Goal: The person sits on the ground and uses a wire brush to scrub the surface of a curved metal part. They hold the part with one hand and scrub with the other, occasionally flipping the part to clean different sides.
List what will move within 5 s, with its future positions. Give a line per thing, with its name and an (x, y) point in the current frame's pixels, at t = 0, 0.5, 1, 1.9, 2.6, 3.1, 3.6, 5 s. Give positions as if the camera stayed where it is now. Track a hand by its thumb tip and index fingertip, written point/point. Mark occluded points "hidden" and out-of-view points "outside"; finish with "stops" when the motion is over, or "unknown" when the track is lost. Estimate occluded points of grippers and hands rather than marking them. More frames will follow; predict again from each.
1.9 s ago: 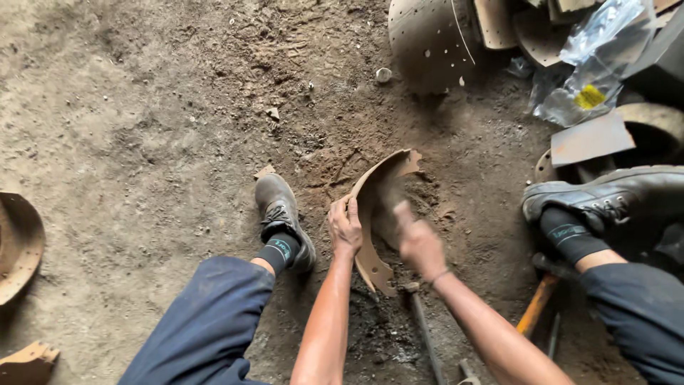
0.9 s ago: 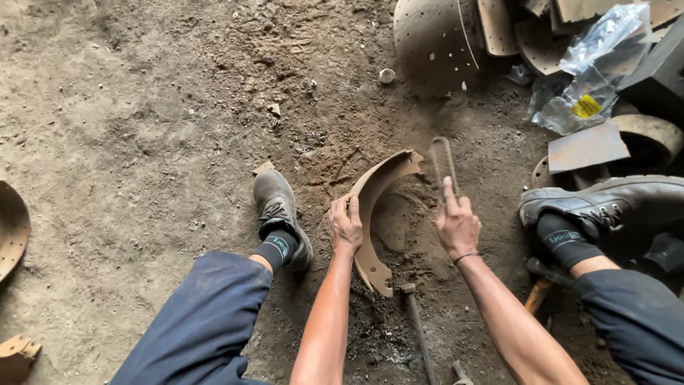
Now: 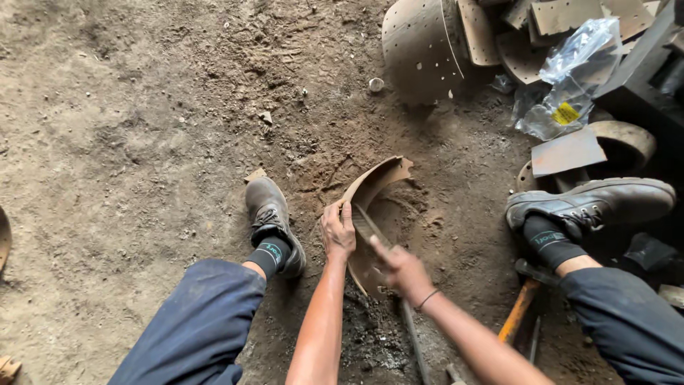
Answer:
wire brush: (373, 234) (379, 224) (377, 232) (370, 232) (400, 191) (399, 189) (413, 173) (422, 190)
right hand: (393, 266)/(374, 239) (401, 251)/(380, 227) (396, 264)/(380, 235) (386, 268)/(369, 239) (392, 209)/(402, 190) (389, 201)/(405, 184) (400, 183)/(406, 172) (454, 196)/(447, 184)

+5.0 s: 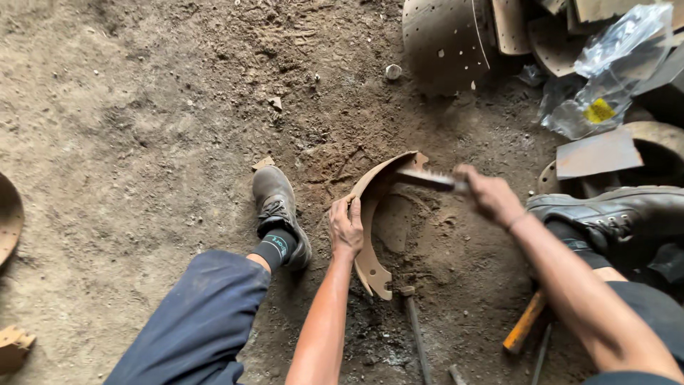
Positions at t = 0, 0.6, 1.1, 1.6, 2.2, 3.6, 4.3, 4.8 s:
wire brush: (433, 181) (424, 171) (419, 165) (427, 163) (448, 148) (419, 164) (439, 156) (439, 153)
right hand: (467, 189)/(460, 175) (457, 170)/(455, 168) (445, 153)/(447, 151) (459, 156)/(463, 155) (467, 131)/(473, 142) (449, 157)/(440, 151) (468, 151)/(471, 146) (454, 152)/(458, 152)

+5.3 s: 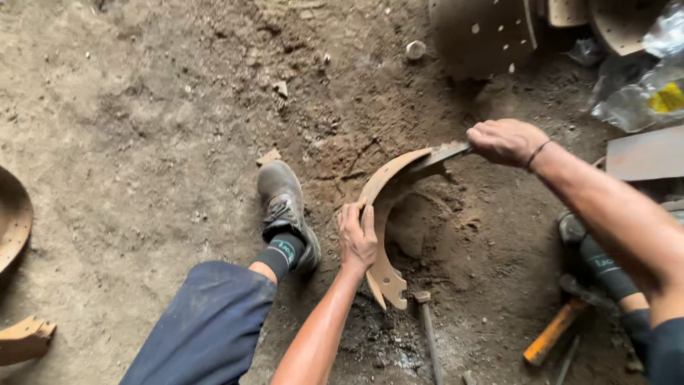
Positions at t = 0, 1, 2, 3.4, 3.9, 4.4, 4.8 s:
curved rusty metal brake shoe: (379, 210) (382, 210) (400, 192) (419, 203) (417, 210) (420, 209) (417, 199)
wire brush: (447, 153) (469, 145) (459, 179) (516, 227) (521, 236) (523, 239) (508, 228)
left hand: (369, 208)/(364, 200) (371, 208)/(367, 203) (392, 197)/(383, 185) (418, 207)/(409, 190) (419, 207)/(407, 193) (419, 206)/(405, 193) (413, 199)/(405, 185)
right hand: (481, 142)/(477, 139) (500, 133)/(505, 130) (499, 192)/(499, 188) (548, 254)/(559, 257) (551, 262)/(563, 265) (554, 271)/(558, 269) (537, 251)/(546, 251)

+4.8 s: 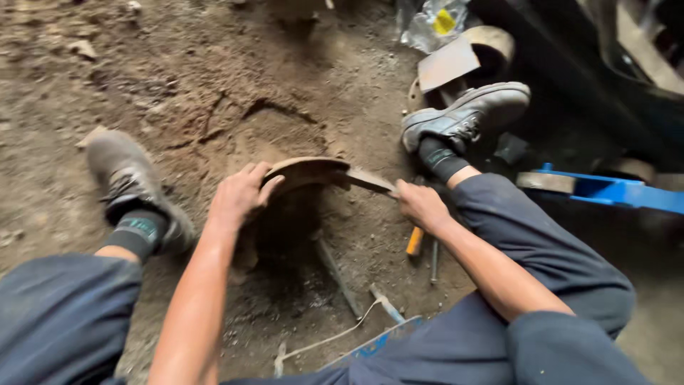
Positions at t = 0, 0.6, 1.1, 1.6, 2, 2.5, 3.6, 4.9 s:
wire brush: (372, 183) (384, 185) (383, 185) (356, 183) (396, 191) (389, 204) (356, 182) (388, 178)
right hand: (397, 194)/(403, 192) (403, 200)/(413, 200) (409, 204)/(412, 199) (383, 194)/(380, 190) (418, 210)/(426, 210) (411, 216)/(421, 224) (372, 196)/(371, 196) (406, 191)/(420, 189)

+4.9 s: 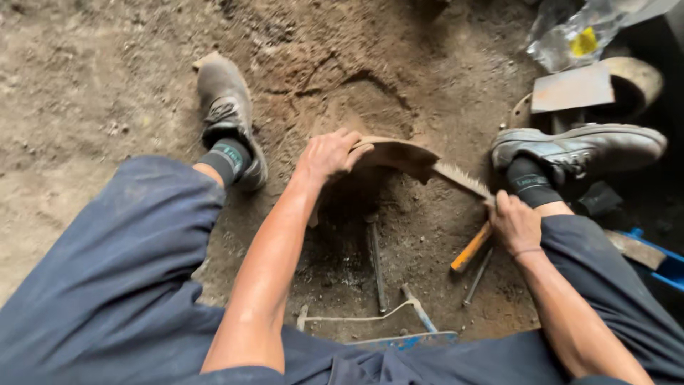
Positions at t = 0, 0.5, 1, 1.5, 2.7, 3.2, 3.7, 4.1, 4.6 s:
wire brush: (465, 182) (456, 181) (431, 171) (421, 167) (454, 178) (398, 153) (381, 159) (453, 170) (426, 155)
left hand: (368, 151)/(356, 144) (370, 152)/(360, 141) (375, 156)/(364, 128) (380, 159)/(368, 121) (379, 142)/(366, 99) (372, 144)/(362, 100) (374, 145)/(358, 104) stops
right hand: (480, 199)/(496, 202) (476, 199)/(483, 198) (463, 188)/(471, 190) (447, 178)/(460, 177) (487, 192)/(492, 187) (423, 148)/(439, 143) (406, 150)/(413, 155) (476, 182)/(493, 181) (457, 163)/(462, 155)

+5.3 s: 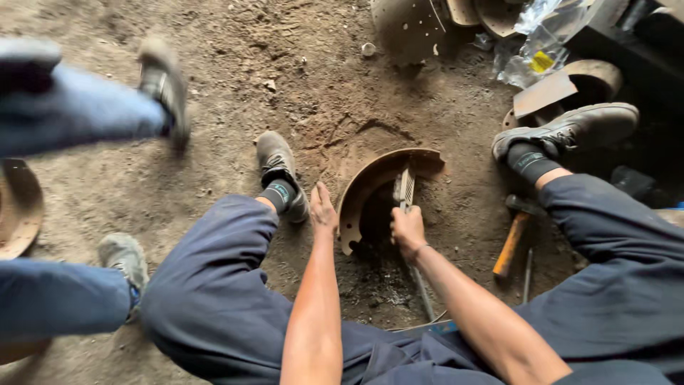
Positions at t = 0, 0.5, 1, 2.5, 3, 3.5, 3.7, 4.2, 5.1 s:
curved rusty metal brake shoe: (370, 176) (367, 175) (364, 168) (362, 166) (356, 156) (347, 151) (343, 164) (342, 170) (351, 176)
wire brush: (404, 192) (375, 255) (446, 177) (457, 153) (450, 157) (450, 158) (453, 143) (446, 146) (438, 160)
left hand: (320, 185)/(322, 184) (335, 185)/(342, 183) (348, 180)/(345, 174) (343, 187)/(326, 157) (350, 189)/(330, 141) (334, 174)/(300, 142) (337, 183)/(318, 183) (340, 190)/(334, 196) (362, 216)/(347, 217)
right hand: (392, 212)/(396, 215) (406, 277)/(406, 263) (471, 216)/(481, 205) (463, 191)/(479, 185) (459, 194)/(472, 187) (459, 192)/(472, 185) (463, 183)/(476, 176) (457, 183)/(471, 177) (451, 195)/(468, 189)

